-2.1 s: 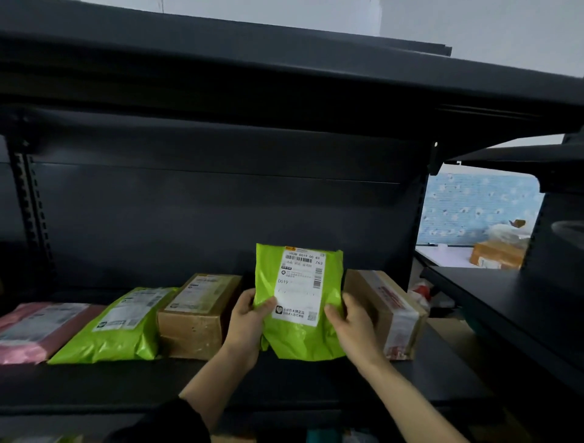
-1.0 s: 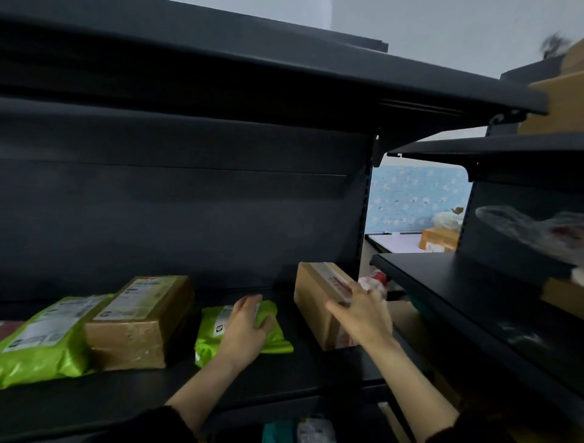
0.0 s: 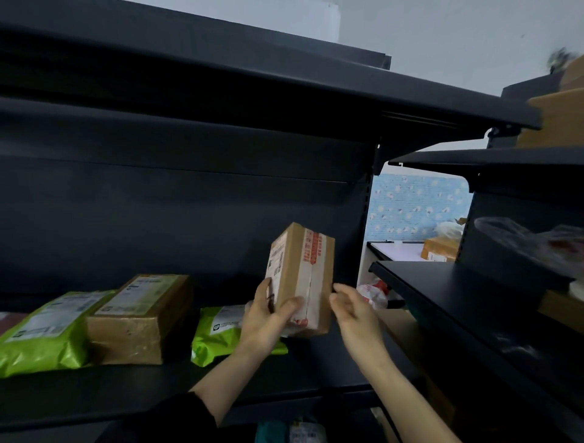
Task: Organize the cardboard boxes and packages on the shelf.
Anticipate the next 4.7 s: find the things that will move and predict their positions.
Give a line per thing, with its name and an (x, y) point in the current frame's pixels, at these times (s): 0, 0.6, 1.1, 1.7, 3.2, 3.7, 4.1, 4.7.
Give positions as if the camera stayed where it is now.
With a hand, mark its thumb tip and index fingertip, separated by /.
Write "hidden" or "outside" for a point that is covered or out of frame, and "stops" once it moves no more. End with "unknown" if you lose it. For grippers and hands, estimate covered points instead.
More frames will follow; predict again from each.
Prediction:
cardboard box with blue-bordered sticker: (299, 279) (312, 293) (311, 287) (238, 386) outside outside outside outside
teal mailer bag: (292, 432) (292, 432) (292, 432) (292, 432) outside outside outside outside
left hand: (305, 296)/(279, 274) (292, 303)/(286, 279) (297, 307)/(296, 294) outside/(216, 371) outside outside outside outside
right hand: (329, 295)/(328, 281) (330, 304)/(325, 295) (343, 315)/(342, 298) (335, 422)/(344, 377) outside outside outside/(280, 423) (143, 440)/(194, 409)

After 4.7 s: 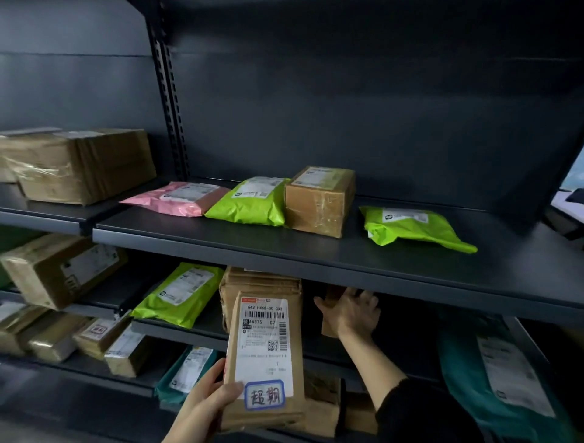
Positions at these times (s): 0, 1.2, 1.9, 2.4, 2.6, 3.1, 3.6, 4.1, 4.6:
cardboard box with blue-bordered sticker: (264, 360) (304, 380) (306, 378) (302, 374) (294, 372) (208, 361) (136, 331) (179, 306) (152, 345)
small cardboard box with white label: (336, 311) (380, 334) (375, 334) (372, 332) (372, 330) (383, 321) (387, 326) stops
large worn cardboard box: (255, 288) (255, 288) (255, 288) (255, 288) (255, 288) (255, 288) (257, 300) (258, 302) (245, 311)
left hand: (247, 410)/(245, 352) (299, 415)/(291, 378) (300, 418)/(293, 378) (297, 416)/(288, 374) (295, 411)/(283, 370) (194, 391)/(200, 364) (122, 347)/(132, 339) (161, 313)/(170, 313) (127, 355)/(147, 347)
right hand: (318, 296)/(353, 288) (385, 335)/(429, 313) (366, 366)/(419, 341) (365, 359)/(416, 335) (365, 342)/(414, 329) (340, 316)/(374, 296) (286, 287)/(316, 286) (275, 280)/(307, 280) (252, 344)/(281, 328)

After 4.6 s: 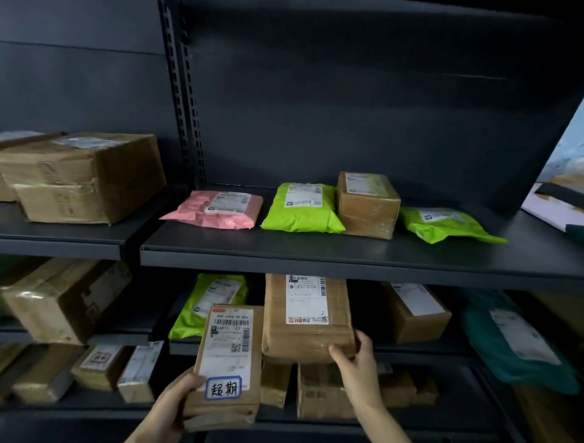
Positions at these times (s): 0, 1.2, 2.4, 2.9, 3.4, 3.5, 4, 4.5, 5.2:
cardboard box with blue-bordered sticker: (226, 364) (239, 334) (144, 349) (139, 344) (122, 346) (117, 345) (103, 352) (86, 356) outside
large worn cardboard box: (308, 317) (309, 308) (312, 305) (319, 304) stops
lime green mailer bag: (206, 305) (206, 305) (206, 305) (206, 305) (208, 306) (203, 308) (213, 327) (225, 309) (230, 309)
left hand: (207, 379)/(218, 367) (228, 344)/(230, 338) (134, 352)/(141, 343) (124, 353)/(136, 345) (103, 344)/(112, 342) (105, 357)/(111, 340) (79, 367)/(100, 354) (59, 379)/(90, 359) outside
right hand: (328, 347)/(346, 328) (329, 303)/(346, 296) (289, 319)/(311, 299) (235, 322)/(253, 306) (222, 323)/(216, 321) (220, 325)/(215, 320) (231, 356)/(226, 345) (240, 318)/(253, 308) (109, 329)/(140, 304)

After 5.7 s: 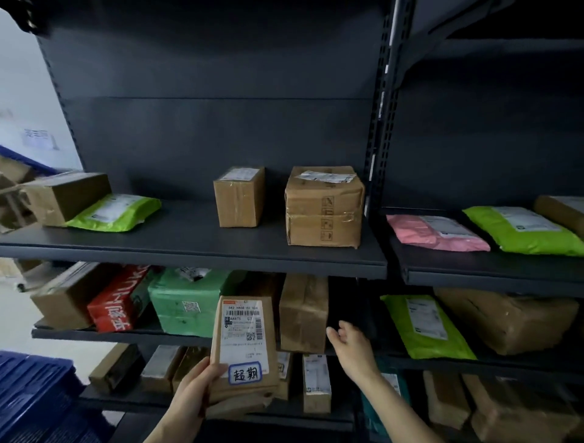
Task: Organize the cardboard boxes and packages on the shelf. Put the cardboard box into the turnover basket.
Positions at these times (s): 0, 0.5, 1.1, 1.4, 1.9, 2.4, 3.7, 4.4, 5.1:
cardboard box with blue-bordered sticker: (244, 353) (239, 335) (241, 333) (241, 334) (225, 341) (231, 338) (265, 337) (265, 340) (239, 337)
cardboard box with red-bordered sticker: (304, 311) (304, 311) (299, 312) (299, 312) (298, 308) (332, 310) (327, 316) (327, 327) (313, 340)
left hand: (233, 368)/(235, 358) (230, 345)/(235, 336) (229, 350)/(238, 334) (235, 348)/(237, 335) (214, 359)/(224, 343) (223, 357)/(231, 340) (251, 348)/(258, 344) (251, 349)/(259, 348) (221, 351)/(232, 347)
right hand: (328, 328)/(338, 319) (326, 310)/(338, 335) (313, 305)/(314, 324) (302, 304)/(328, 311) (267, 302)/(307, 282) (300, 318)/(324, 288) (346, 320)/(350, 323) (340, 342)/(347, 334) (340, 362)/(344, 345)

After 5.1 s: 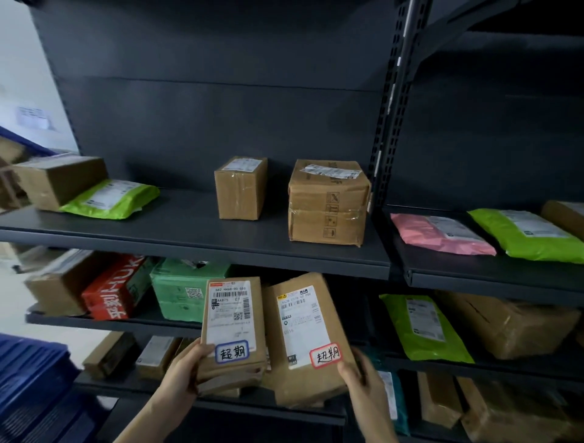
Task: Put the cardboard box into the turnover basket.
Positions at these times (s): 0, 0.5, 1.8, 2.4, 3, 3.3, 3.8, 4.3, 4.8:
cardboard box with blue-bordered sticker: (233, 332) (162, 340) hidden outside outside outside outside outside outside
cardboard box with red-bordered sticker: (308, 338) (239, 353) hidden outside outside outside outside outside outside
left hand: (214, 347)/(225, 342) (132, 366)/(150, 351) unknown
right hand: (335, 362)/(340, 345) (274, 365)/(281, 350) outside outside outside outside outside outside outside

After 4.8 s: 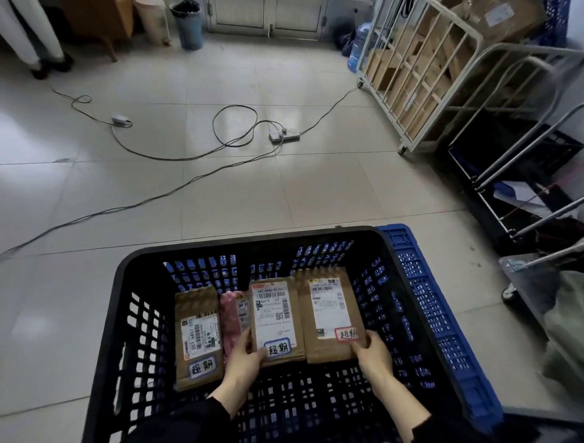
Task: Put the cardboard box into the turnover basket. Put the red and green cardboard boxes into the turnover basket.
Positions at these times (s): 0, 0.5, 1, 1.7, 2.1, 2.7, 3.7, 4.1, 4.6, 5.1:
cardboard box with blue-bordered sticker: (276, 320) (277, 319) (332, 301) (347, 299) (350, 303) (350, 303) hidden hidden hidden hidden
cardboard box with red-bordered sticker: (329, 312) (344, 358) (344, 358) (344, 358) (344, 358) (344, 358) hidden hidden hidden hidden
left hand: (265, 350)/(256, 328) (270, 345)/(264, 328) (327, 333)/(321, 310) (326, 324)/(310, 297) (391, 353)/(366, 296) outside unknown
right hand: (354, 342)/(359, 331) (299, 328)/(300, 318) (355, 318)/(359, 296) (378, 322)/(386, 296) (455, 372)/(464, 320) outside unknown

